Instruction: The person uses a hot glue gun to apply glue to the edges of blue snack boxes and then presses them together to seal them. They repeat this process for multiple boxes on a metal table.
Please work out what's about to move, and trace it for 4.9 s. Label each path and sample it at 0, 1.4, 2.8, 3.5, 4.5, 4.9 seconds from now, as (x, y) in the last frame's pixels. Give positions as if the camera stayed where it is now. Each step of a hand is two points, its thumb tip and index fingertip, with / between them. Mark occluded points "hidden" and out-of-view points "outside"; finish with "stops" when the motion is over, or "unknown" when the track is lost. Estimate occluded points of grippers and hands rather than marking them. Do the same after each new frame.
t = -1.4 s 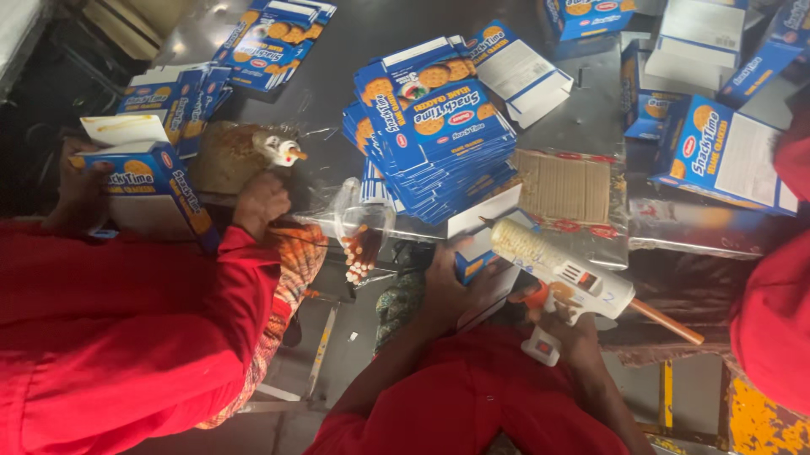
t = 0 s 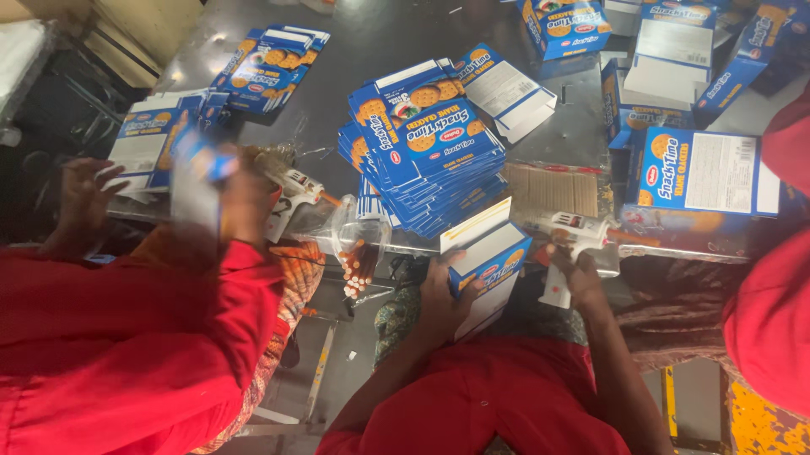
white hot glue gun: (566, 231) (568, 230) (568, 230) (568, 230) (563, 231) (573, 246)
blue Snack Time cracker box: (487, 269) (807, 29) hidden hidden hidden hidden
blue Snack Time cracker box: (421, 120) (427, 118) (461, 237) (486, 289) (456, 266) (470, 273)
left hand: (481, 282)/(460, 255) (445, 197)/(429, 156) (440, 248)/(416, 227) (449, 270)/(455, 248) (459, 277)/(441, 255) (479, 299)/(458, 265)
right hand: (551, 251)/(558, 245) (631, 221)/(623, 214) (493, 299)/(490, 283) (518, 275)/(513, 262) (580, 279)/(588, 270) (588, 261)/(580, 242)

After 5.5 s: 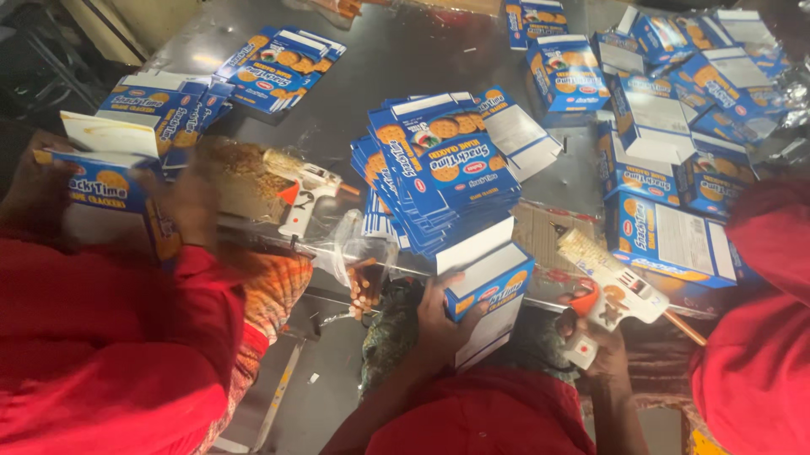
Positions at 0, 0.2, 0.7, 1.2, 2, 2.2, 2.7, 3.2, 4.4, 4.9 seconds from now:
white hot glue gun: (613, 286) (608, 309) (545, 318) (581, 311) (570, 279) (570, 264) (585, 271) stops
blue Snack Time cracker box: (487, 294) (490, 301) (497, 294) (497, 298) (500, 301) (494, 299) (500, 323) (650, 153) hidden hidden
blue Snack Time cracker box: (443, 152) (443, 152) (443, 152) (443, 152) (443, 152) (443, 152) (443, 152) (443, 152) (491, 254) (469, 264)
left hand: (486, 306)/(463, 279) (490, 307)/(470, 279) (500, 314)/(476, 290) (501, 316)/(479, 288) (490, 310)/(476, 286) (485, 310)/(470, 293) (481, 309)/(487, 301) (444, 249)/(434, 228) (468, 292)/(466, 275) (455, 285)/(435, 256)
right hand: (583, 328)/(578, 299) (576, 341)/(573, 317) (525, 359)/(529, 337) (542, 341)/(546, 315) (554, 288)/(560, 300) (573, 282)/(589, 285) (526, 308)/(523, 293) (655, 273)/(649, 254) (550, 290)/(559, 262) (497, 322)/(495, 307)

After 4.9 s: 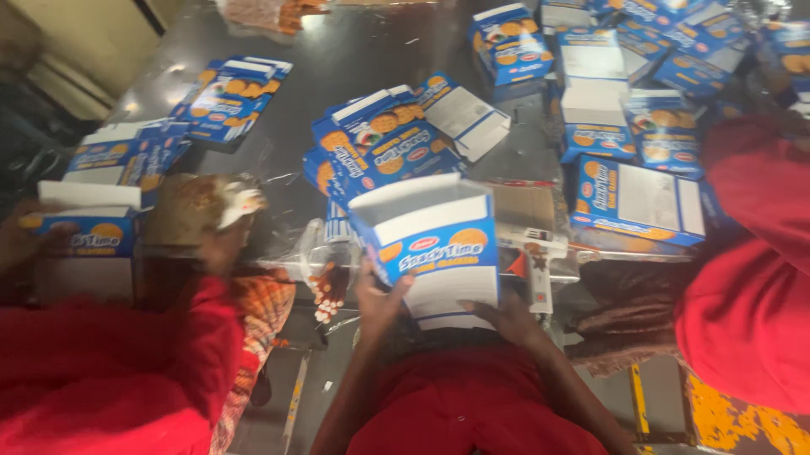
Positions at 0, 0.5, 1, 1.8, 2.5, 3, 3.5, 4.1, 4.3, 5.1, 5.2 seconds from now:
white hot glue gun: (534, 246) (534, 246) (534, 246) (520, 241) (498, 285) (486, 265) (478, 275) (521, 230) (528, 251) stops
blue Snack Time cracker box: (430, 253) (431, 289) (449, 295) (434, 284) (433, 281) (439, 278) (435, 277) (445, 282) (451, 298) (491, 239) (605, 119)
left hand: (411, 276)/(391, 251) (406, 280)/(379, 253) (419, 277)/(424, 269) (427, 284)/(405, 264) (439, 293)/(413, 269) (443, 296)/(415, 269) (443, 295)/(416, 269) (434, 291)/(417, 278) (433, 297)/(408, 283) (385, 237)/(381, 217) (391, 221)/(375, 195)
right hand: (467, 305)/(465, 290) (465, 299)/(463, 272) (490, 267)/(481, 271) (538, 267)/(527, 259) (502, 324)/(502, 296) (492, 302)/(498, 282) (491, 321)/(493, 301) (537, 251)/(558, 252) (513, 274)/(515, 243) (548, 242)/(558, 219) (590, 231)/(592, 217)

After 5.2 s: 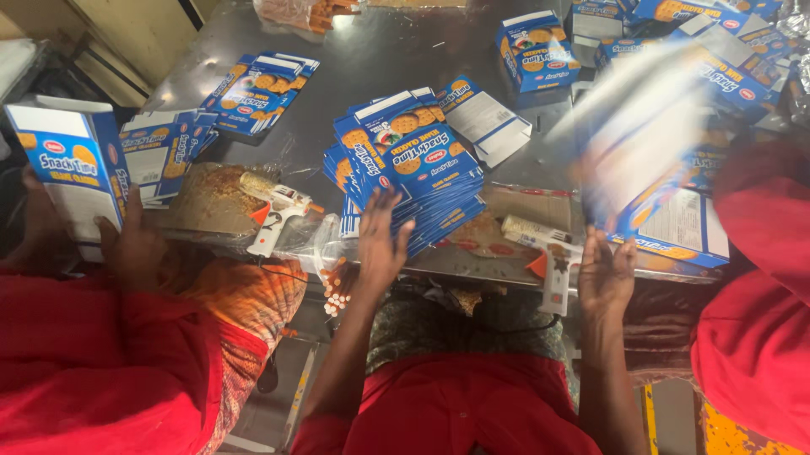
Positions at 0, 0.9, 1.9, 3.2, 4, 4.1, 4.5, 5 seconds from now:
white hot glue gun: (551, 248) (551, 248) (551, 248) (546, 240) (475, 288) (459, 297) (451, 289) (448, 300)
blue Snack Time cracker box: (405, 143) (451, 264) (432, 282) (444, 288) (446, 281) (448, 284) (447, 284) (440, 282)
left hand: (412, 221)/(399, 194) (387, 272)/(368, 252) (407, 262)/(386, 241) (438, 286)/(422, 268) (445, 295)/(422, 269) (448, 297)/(425, 272) (448, 301)/(426, 275) (446, 303)/(422, 276)
right hand: (615, 246)/(618, 232) (514, 278)/(521, 260) (469, 316)/(470, 294) (557, 290)/(574, 272) (510, 325)/(511, 301) (495, 331)/(502, 307) (497, 313)/(504, 292) (497, 327)/(502, 304)

